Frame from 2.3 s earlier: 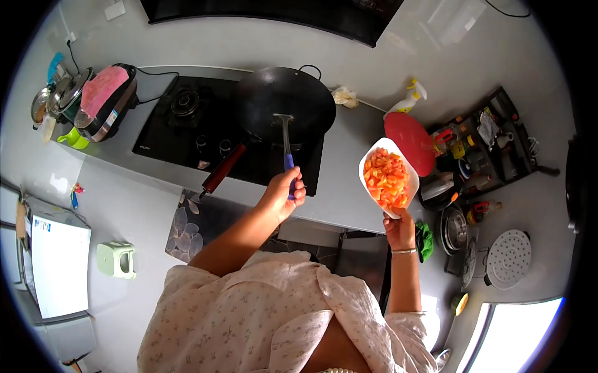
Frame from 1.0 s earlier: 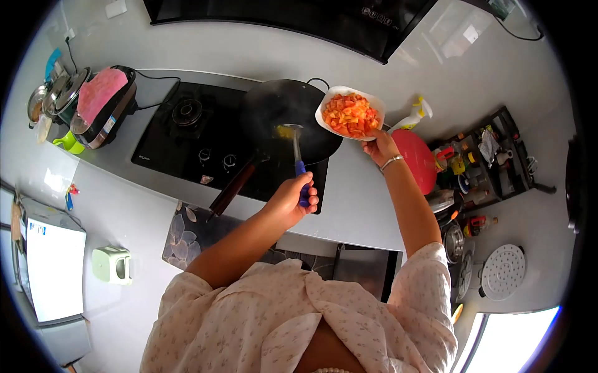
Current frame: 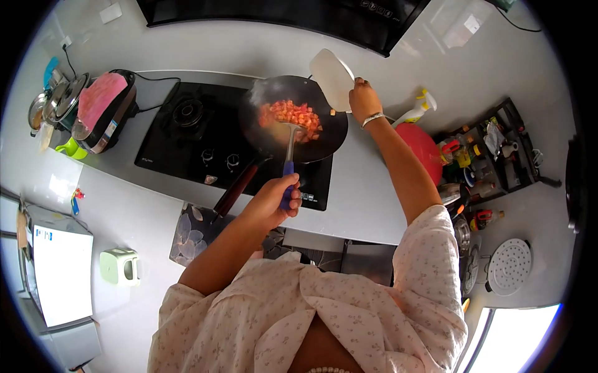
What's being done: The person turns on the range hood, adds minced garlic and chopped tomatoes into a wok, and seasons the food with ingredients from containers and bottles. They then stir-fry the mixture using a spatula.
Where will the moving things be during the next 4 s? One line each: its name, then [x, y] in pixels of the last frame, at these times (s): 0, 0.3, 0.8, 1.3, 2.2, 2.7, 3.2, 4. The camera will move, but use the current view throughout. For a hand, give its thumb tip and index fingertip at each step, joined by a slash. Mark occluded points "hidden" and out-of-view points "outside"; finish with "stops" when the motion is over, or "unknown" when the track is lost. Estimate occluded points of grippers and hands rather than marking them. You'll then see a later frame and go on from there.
white square bowl: [333, 80] [335, 74] [366, 125] [374, 160] [284, 83] [305, 82] [401, 190] [372, 199]
metal spatula with blue handle: [289, 160] [294, 171] [295, 171] [313, 179] stops
left hand: [297, 175]/[298, 185] [303, 191]/[303, 203] [304, 187]/[305, 198] [323, 191]/[327, 201] [261, 99]/[265, 105] [285, 100]/[290, 108] [393, 206]/[391, 209] [273, 257]/[276, 254]
right hand: [356, 96]/[357, 91] [360, 90]/[363, 83] [385, 159]/[379, 156] [394, 195]/[387, 194] [309, 114]/[304, 91] [356, 138]/[344, 137] [426, 236]/[416, 229] [382, 223]/[378, 219]

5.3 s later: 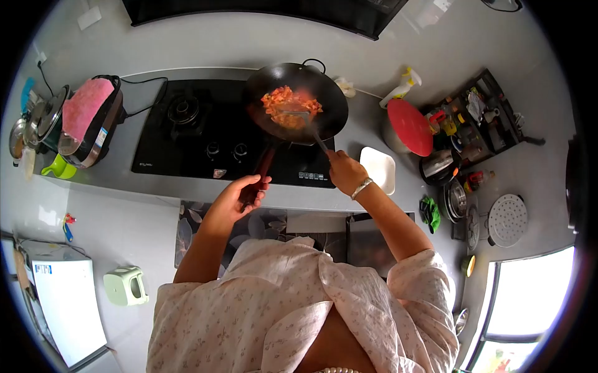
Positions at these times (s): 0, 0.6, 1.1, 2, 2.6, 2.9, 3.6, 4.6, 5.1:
metal spatula with blue handle: [320, 142] [369, 130] [338, 110] [348, 118] [334, 113] [336, 114] [350, 99] [344, 140] [375, 116]
left hand: [257, 175]/[267, 181] [274, 186]/[272, 187] stops
right hand: [333, 169]/[330, 153] [380, 132]/[380, 142] [354, 121]/[360, 122] [373, 131]/[382, 129] [350, 123]/[359, 134] [360, 124]/[368, 125] [365, 112]/[373, 114] [373, 154]/[373, 149] [388, 124]/[392, 133]

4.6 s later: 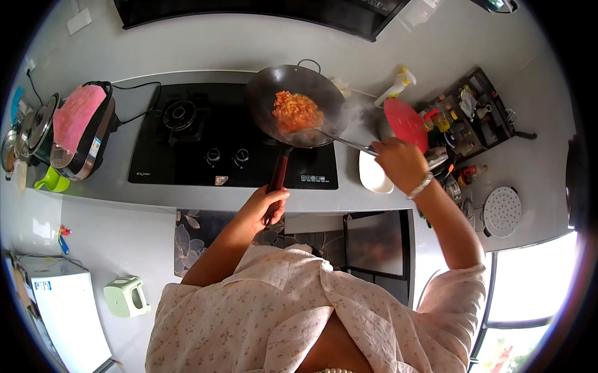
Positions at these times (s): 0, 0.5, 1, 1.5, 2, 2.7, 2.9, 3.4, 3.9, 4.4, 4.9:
metal spatula with blue handle: [351, 145] [379, 119] [337, 112] [357, 138] [346, 119] [328, 123] [353, 140] [369, 114] [332, 118] [351, 130] [331, 148]
right hand: [380, 158]/[379, 153] [391, 127]/[394, 136] [357, 121]/[364, 126] [392, 154]/[395, 143] [370, 133]/[375, 130] [354, 135]/[357, 132] [384, 154]/[388, 149] [383, 125]/[391, 127] [355, 130]/[361, 133] [369, 147]/[374, 148] [359, 170]/[363, 164]

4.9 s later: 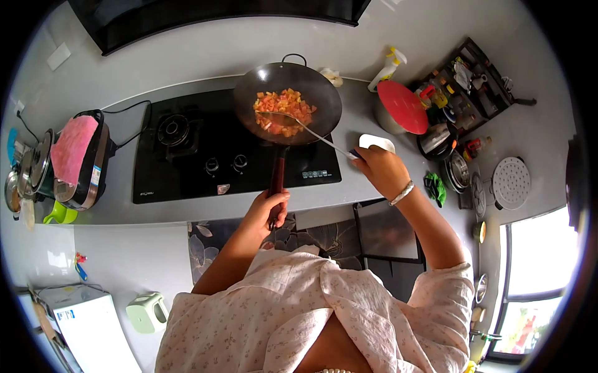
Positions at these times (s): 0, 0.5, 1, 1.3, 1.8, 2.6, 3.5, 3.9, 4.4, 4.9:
metal spatula with blue handle: [327, 142] [333, 121] [322, 135] stops
round blue container lid: hidden hidden hidden hidden hidden hidden [449, 111] [447, 112] [451, 130] [434, 133]
left hand: [287, 195]/[285, 195] [262, 181]/[284, 194] [292, 216]/[295, 215] [334, 223]/[334, 223] [406, 232]/[404, 232] [415, 199]/[418, 184] [420, 173]/[416, 173] [424, 168]/[420, 168] stops
right hand: [357, 162]/[360, 156] [351, 142]/[354, 137] [345, 159]/[350, 141] [388, 213]/[391, 199] [427, 246]/[426, 241] [445, 197]/[443, 192] [451, 113]/[452, 113] [450, 112]/[449, 113] [454, 132]/[453, 128] [437, 136]/[436, 133]

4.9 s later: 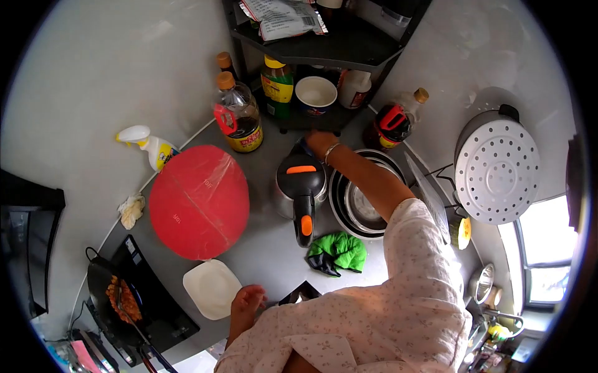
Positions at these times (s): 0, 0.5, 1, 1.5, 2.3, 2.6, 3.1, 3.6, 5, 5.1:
small white spoon: hidden hidden hidden hidden [316, 94] [320, 93] [324, 88] [321, 98] [98, 309] [99, 304]
left hand: [260, 295]/[260, 288] [264, 291]/[264, 284] [263, 291]/[263, 285] [266, 289]/[265, 283] [266, 291]/[266, 284] [267, 292]/[267, 285] [269, 295]/[269, 289] [269, 303]/[270, 298] [148, 368]/[154, 361] outside/[155, 370]
right hand: [315, 145]/[311, 140] [311, 107]/[316, 103] [307, 102]/[314, 103] [329, 95]/[330, 92] [318, 97]/[322, 95] [328, 92]/[333, 91] [338, 90]/[342, 91] [341, 98]/[351, 106] [95, 305]/[101, 299] [97, 301]/[101, 294]

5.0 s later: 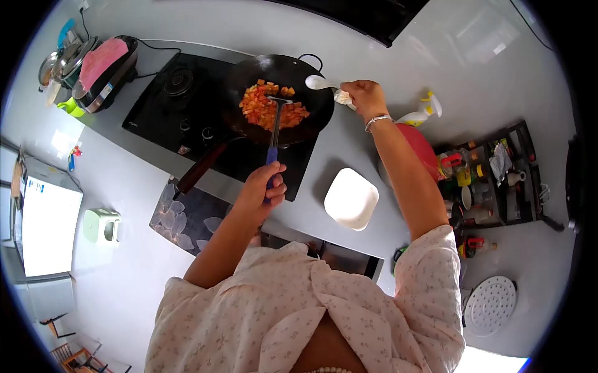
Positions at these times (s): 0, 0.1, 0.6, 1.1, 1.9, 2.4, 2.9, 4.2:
metal spatula with blue handle: [274, 143] [267, 143] [235, 136] [232, 134] [278, 133] [285, 133] [287, 138] [290, 140]
round blue container lid: hidden hidden hidden hidden hidden hidden [443, 208] [466, 195]
small white spoon: [322, 84] [322, 84] [295, 79] [290, 74] [481, 203] [470, 205] hidden hidden
left hand: [274, 161]/[285, 167] [267, 168]/[276, 172] [229, 160]/[241, 166] [225, 158]/[238, 163] [296, 152]/[312, 158] [312, 151]/[322, 155] [317, 153]/[323, 156] [319, 155]/[323, 158]
right hand: [342, 85]/[345, 93] [339, 86]/[344, 92] [308, 80]/[313, 81] [303, 85]/[307, 85] [483, 215]/[479, 214] [475, 210]/[472, 211] [441, 214]/[441, 208] [467, 194]/[470, 191]

